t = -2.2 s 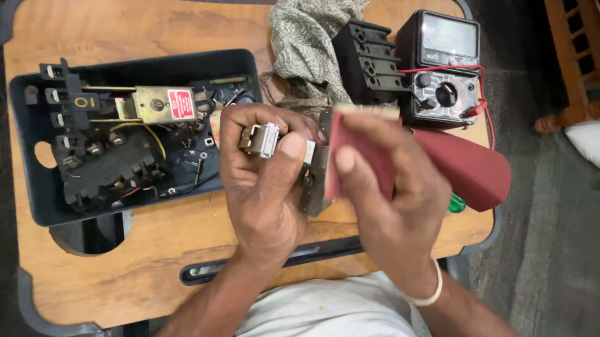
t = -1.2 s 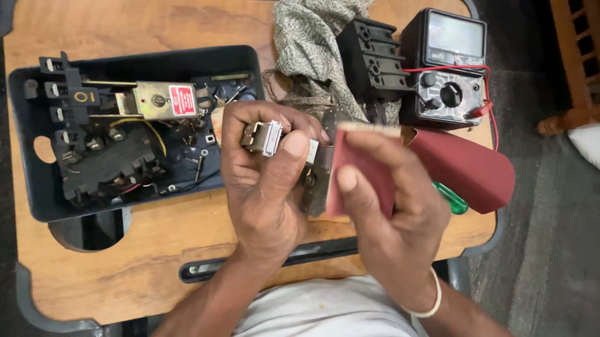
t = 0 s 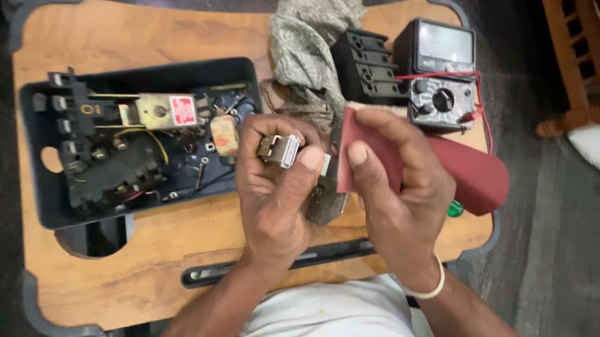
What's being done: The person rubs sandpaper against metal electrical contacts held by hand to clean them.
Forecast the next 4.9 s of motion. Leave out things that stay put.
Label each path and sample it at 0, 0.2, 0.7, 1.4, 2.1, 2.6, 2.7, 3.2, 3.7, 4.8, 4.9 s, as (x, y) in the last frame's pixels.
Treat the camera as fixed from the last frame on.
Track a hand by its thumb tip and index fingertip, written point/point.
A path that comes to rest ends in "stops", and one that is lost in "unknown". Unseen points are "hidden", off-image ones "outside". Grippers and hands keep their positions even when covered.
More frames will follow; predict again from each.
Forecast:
metal contact assembly: (322, 169) (321, 165) (318, 167) (312, 164) (307, 160) (313, 163) (308, 160) (312, 162) (303, 155) (296, 158) (295, 157)
folded red sandpaper piece: (375, 148) (370, 175) (375, 152) (365, 167) (363, 164) (367, 138) (361, 159) (369, 132) (355, 170) (410, 119) (403, 129)
left hand: (314, 151)/(298, 145) (311, 150)/(295, 144) (310, 149)/(294, 143) (302, 146)/(289, 140) (297, 145)/(280, 139) (303, 147)/(284, 138) (298, 145)/(278, 136) (301, 146)/(281, 139) (292, 138)/(276, 132) (229, 138)/(273, 134) (220, 128)/(271, 134)
right hand: (357, 150)/(366, 125) (351, 169)/(362, 136) (358, 155)/(369, 126) (346, 166)/(355, 132) (344, 155)/(354, 121) (347, 145)/(353, 112) (342, 155)/(351, 123) (344, 137)/(353, 107) (338, 159)/(349, 125) (410, 118)/(446, 56) (401, 130)/(447, 50)

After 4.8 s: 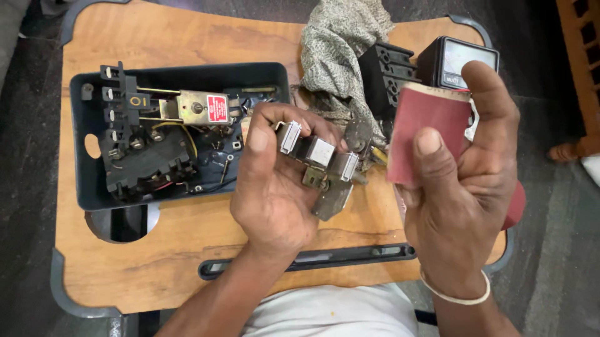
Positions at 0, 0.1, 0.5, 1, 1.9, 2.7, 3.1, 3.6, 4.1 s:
folded red sandpaper piece: (428, 133) (422, 142) (370, 149) (368, 169) (371, 161) (364, 156) (357, 181) (366, 161) (368, 187)
left hand: (264, 138)/(300, 138) (254, 129)/(297, 138) (280, 143)/(307, 144) (280, 147)/(308, 150) (286, 141)/(314, 145) (300, 151)/(323, 150) (296, 148)/(319, 148) (304, 158)/(323, 156) (306, 155)/(321, 157)
right hand: (430, 131)/(464, 78) (421, 141)/(465, 73) (351, 149)/(389, 89) (339, 161)/(345, 121) (352, 168)/(374, 120) (340, 158)/(354, 120) (333, 175)/(347, 132) (343, 166)/(357, 125) (345, 176)/(359, 136)

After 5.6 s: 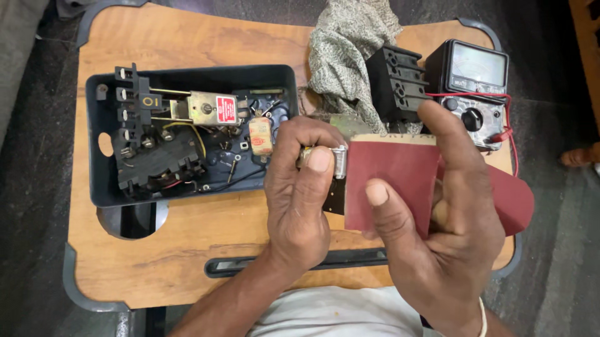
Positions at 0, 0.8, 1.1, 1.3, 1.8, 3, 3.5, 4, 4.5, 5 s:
metal contact assembly: (338, 163) (341, 164) (345, 166) (346, 168) (346, 164) (354, 163) (345, 195) (340, 205) (340, 204) (343, 199)
folded red sandpaper piece: (391, 183) (396, 176) (387, 185) (422, 166) (399, 181) (458, 136) (419, 183) (382, 199) (382, 207) (380, 191)
left hand: (320, 158)/(335, 160) (326, 161)/(336, 164) (332, 164)/(341, 165) (330, 170)/(340, 170) (330, 168)/(342, 168) (360, 175)/(357, 169) (343, 215)/(348, 185) (343, 220)/(339, 185) (315, 226)/(333, 186) (338, 221)/(335, 189)
right hand: (376, 180)/(441, 106) (367, 181)/(420, 109) (359, 178)/(404, 113) (383, 170)/(431, 113) (372, 169)/(415, 109) (423, 137)/(477, 83) (399, 189)/(436, 127) (368, 200)/(397, 155) (369, 196)/(389, 161) (373, 189)/(396, 151)

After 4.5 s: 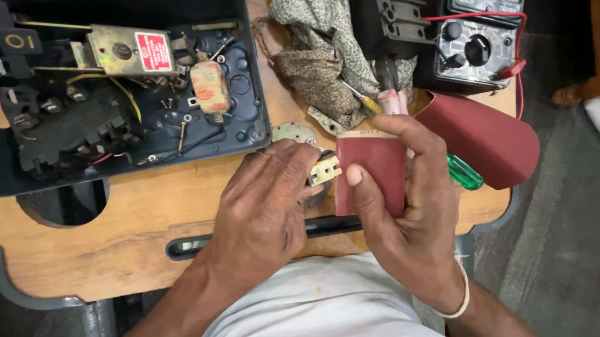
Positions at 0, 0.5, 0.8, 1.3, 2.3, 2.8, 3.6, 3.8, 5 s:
metal contact assembly: (319, 168) (322, 162) (332, 162) (338, 165) stops
folded red sandpaper piece: (371, 173) (370, 151) (377, 161) (374, 160) (374, 168) (375, 149) stops
left hand: (288, 195)/(308, 146) (317, 188)/(311, 150) (329, 191)/(321, 159) (321, 188)/(326, 127) (313, 187)/(329, 132) (320, 188)/(329, 132) (320, 184)/(331, 130) stops
right hand: (355, 158)/(383, 109) (361, 148)/(393, 95) (370, 152)/(418, 85) (370, 157)/(401, 96) (368, 159)/(383, 104) (367, 148)/(382, 93) (369, 148)/(383, 92) (366, 151)/(386, 98) (367, 151)/(388, 102)

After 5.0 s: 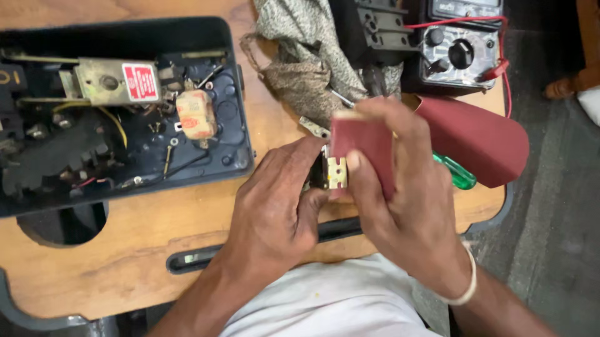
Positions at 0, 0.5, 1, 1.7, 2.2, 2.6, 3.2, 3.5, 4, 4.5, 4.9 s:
metal contact assembly: (329, 171) (331, 171) (331, 170) (328, 172) (331, 173) (321, 170) (346, 188) (372, 189) (345, 152) (328, 155) (319, 160)
folded red sandpaper piece: (363, 154) (365, 175) (372, 174) (359, 129) (369, 134) (354, 122) (474, 77) (507, 69) (435, 104) (540, 94) (382, 172)
left hand: (313, 192)/(316, 139) (310, 190)/(317, 134) (315, 190)/(318, 136) (320, 190)/(316, 138) (321, 193)/(322, 143) (319, 187)/(311, 137) (322, 212)/(331, 155) (364, 214)/(348, 139) (347, 145)/(323, 81) (306, 96)/(332, 82) (305, 91)/(328, 90)
right hand: (353, 157)/(369, 109) (357, 160)/(371, 110) (361, 167)/(375, 119) (355, 139)/(372, 77) (358, 137)/(378, 82) (348, 131)/(369, 66) (446, 61)/(520, 6) (493, 80)/(478, 76) (356, 199)/(393, 109) (477, 130)/(516, 95) (367, 163)/(400, 114)

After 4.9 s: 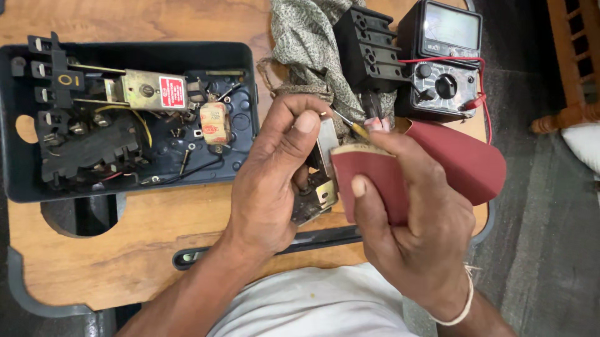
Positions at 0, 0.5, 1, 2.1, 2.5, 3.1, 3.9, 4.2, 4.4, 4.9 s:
metal contact assembly: (320, 171) (318, 191) (318, 186) (329, 165) (324, 164) (328, 150) (331, 157) (328, 157) (330, 156) (335, 160)
folded red sandpaper piece: (372, 183) (355, 161) (355, 175) (369, 155) (364, 146) (374, 176) (374, 180) (365, 160) (371, 171) (375, 144)
left hand: (309, 113)/(329, 114) (317, 128)/(340, 126) (312, 126)/(333, 130) (314, 102)/(352, 111) (314, 94)/(348, 105) (310, 90)/(339, 98) (316, 98)/(338, 100) (315, 104)/(336, 105) (312, 103)/(333, 104) (318, 108)/(337, 106)
right hand: (361, 175)/(387, 134) (347, 155)/(360, 124) (344, 166)/(351, 144) (358, 148)/(372, 125) (351, 143)/(370, 112) (353, 167)/(366, 133) (355, 165)/(369, 152) (350, 149)/(360, 137) (356, 159)/(371, 150) (360, 133)/(375, 122)

